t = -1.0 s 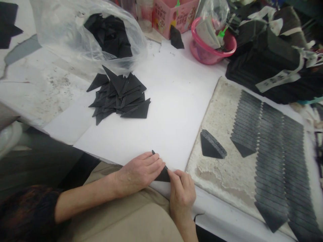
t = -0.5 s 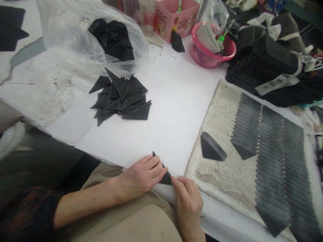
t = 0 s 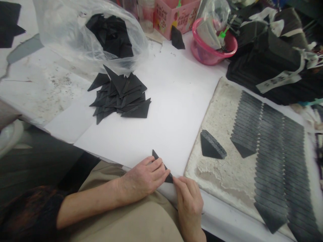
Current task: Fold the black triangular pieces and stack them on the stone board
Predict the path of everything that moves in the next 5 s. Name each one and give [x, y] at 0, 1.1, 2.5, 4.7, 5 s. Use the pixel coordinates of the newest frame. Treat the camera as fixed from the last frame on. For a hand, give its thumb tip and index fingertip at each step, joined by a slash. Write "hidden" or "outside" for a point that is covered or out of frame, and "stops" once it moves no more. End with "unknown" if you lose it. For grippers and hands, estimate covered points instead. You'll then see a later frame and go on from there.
black triangular piece: [164, 170] [159, 160] [158, 161] [154, 171] [157, 165]
left hand: [163, 177]/[170, 171] [167, 181]/[173, 176] [167, 184]/[176, 180] [142, 160]/[146, 165] [140, 154]/[132, 159]

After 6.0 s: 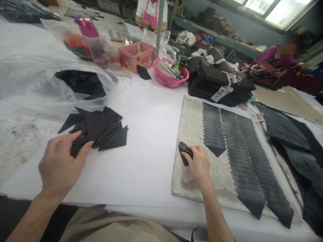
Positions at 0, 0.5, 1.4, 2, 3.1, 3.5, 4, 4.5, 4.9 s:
black triangular piece: [186, 154] [202, 170] [154, 207] [154, 208] [149, 202] [151, 203] [150, 203] [149, 198] [151, 199]
left hand: [89, 144]/[83, 132] [139, 181]/[145, 178] [147, 195]/[151, 189] [147, 197]/[149, 194] [143, 194]/[147, 188] [143, 195]/[149, 188] [143, 195]/[149, 188] [141, 195]/[149, 186] [146, 197]/[151, 190]
right hand: [186, 150]/[188, 148] [198, 165]/[199, 157] [159, 199]/[154, 194] [159, 200]/[152, 193] [154, 193]/[148, 187] [159, 199]/[153, 192] [157, 198]/[151, 190] [160, 197]/[154, 192] [161, 199]/[155, 193]

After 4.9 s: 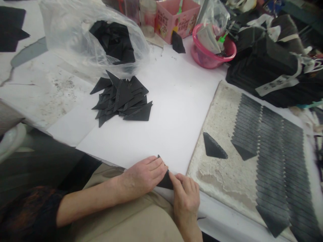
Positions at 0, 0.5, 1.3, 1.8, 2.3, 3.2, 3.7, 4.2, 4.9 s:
black triangular piece: [165, 178] [167, 178] [164, 168] [163, 167] [163, 167] [162, 167] [162, 167] [166, 160] [180, 197]
left hand: [162, 175]/[168, 171] [164, 180]/[170, 174] [169, 187]/[176, 182] [171, 189]/[177, 184] [171, 192]/[180, 187] [171, 192]/[181, 188] [170, 192]/[181, 189] [178, 188]/[179, 187] [180, 197]/[178, 200]
right hand: [176, 183]/[171, 175] [180, 189]/[173, 180] [182, 194]/[178, 186] [184, 196]/[180, 189] [185, 198]/[182, 193] [185, 198]/[182, 192] [184, 197]/[184, 192] [181, 197]/[182, 196] [185, 201]/[180, 198]

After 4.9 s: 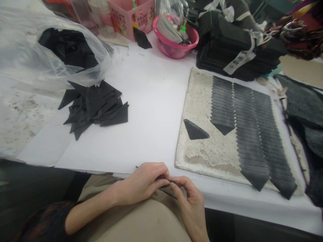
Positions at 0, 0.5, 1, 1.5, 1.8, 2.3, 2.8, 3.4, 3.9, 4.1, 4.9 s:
black triangular piece: [168, 182] [169, 183] [159, 184] [157, 178] [153, 177] [143, 154] [89, 115] hidden hidden hidden hidden
black triangular piece: [195, 131] [195, 131] [195, 131] [195, 131] [195, 131] [195, 131] [192, 131] [160, 173] stops
left hand: [167, 182]/[166, 184] [168, 181]/[166, 184] [158, 176]/[153, 180] [148, 168]/[142, 174] [144, 168]/[138, 172] [127, 149]/[123, 156] [87, 124]/[82, 112] [151, 168]/[152, 168] [150, 165]/[154, 160] [150, 165]/[153, 162] [150, 165]/[152, 163]
right hand: [173, 184]/[170, 182] [173, 182]/[170, 184] [177, 178]/[176, 186] [175, 174]/[174, 175] [169, 170]/[170, 176] [178, 154]/[173, 154] [197, 130]/[195, 130] [164, 172]/[160, 165] [165, 172]/[160, 166] stops

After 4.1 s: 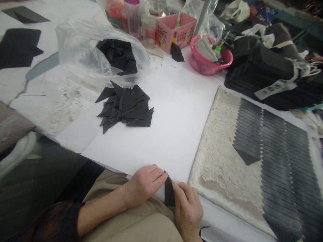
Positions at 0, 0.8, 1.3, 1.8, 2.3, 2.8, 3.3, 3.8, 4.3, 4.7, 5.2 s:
black triangular piece: [169, 190] [169, 191] [169, 191] [166, 189] [167, 187] [167, 187] [168, 189] [166, 184] [166, 181] [167, 182] [168, 179]
left hand: [164, 179]/[168, 176] [165, 179]/[166, 176] [163, 181]/[166, 177] [161, 180]/[166, 175] [159, 179]/[164, 175] [158, 180]/[168, 174] [161, 182]/[167, 177] [160, 179]/[168, 174] [161, 181]/[169, 174] [164, 182]/[170, 176] [166, 186]/[174, 179]
right hand: [178, 191]/[173, 183] [177, 192]/[171, 181] [177, 190]/[171, 180] [175, 186]/[169, 177] [176, 188]/[171, 180] [177, 188]/[171, 179] [178, 191]/[175, 183] [177, 188]/[172, 180] [178, 188]/[173, 181] [179, 191]/[174, 181] [181, 194]/[176, 186]

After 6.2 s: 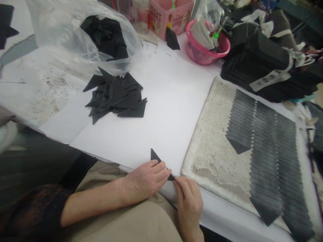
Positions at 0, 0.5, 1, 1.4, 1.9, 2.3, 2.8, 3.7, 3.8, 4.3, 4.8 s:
black triangular piece: [158, 161] [158, 160] [157, 159] [157, 159] [157, 159] [157, 159] [156, 160] [157, 160] [172, 178] [169, 181] [170, 183]
left hand: [165, 178]/[171, 173] [165, 179]/[172, 174] [167, 181]/[171, 177] [167, 181]/[173, 177] [167, 182]/[174, 178] [166, 182]/[174, 177] [165, 183]/[175, 178] [167, 179]/[174, 176] [171, 177]/[176, 173] [175, 183]/[172, 187] [175, 184]/[174, 187]
right hand: [177, 184]/[175, 178] [178, 184]/[174, 178] [178, 185]/[177, 179] [179, 186]/[175, 180] [179, 186]/[175, 181] [179, 186]/[175, 181] [179, 187]/[176, 181] [177, 185]/[178, 183] [178, 186]/[178, 183] [181, 187]/[177, 186] [179, 190]/[178, 186]

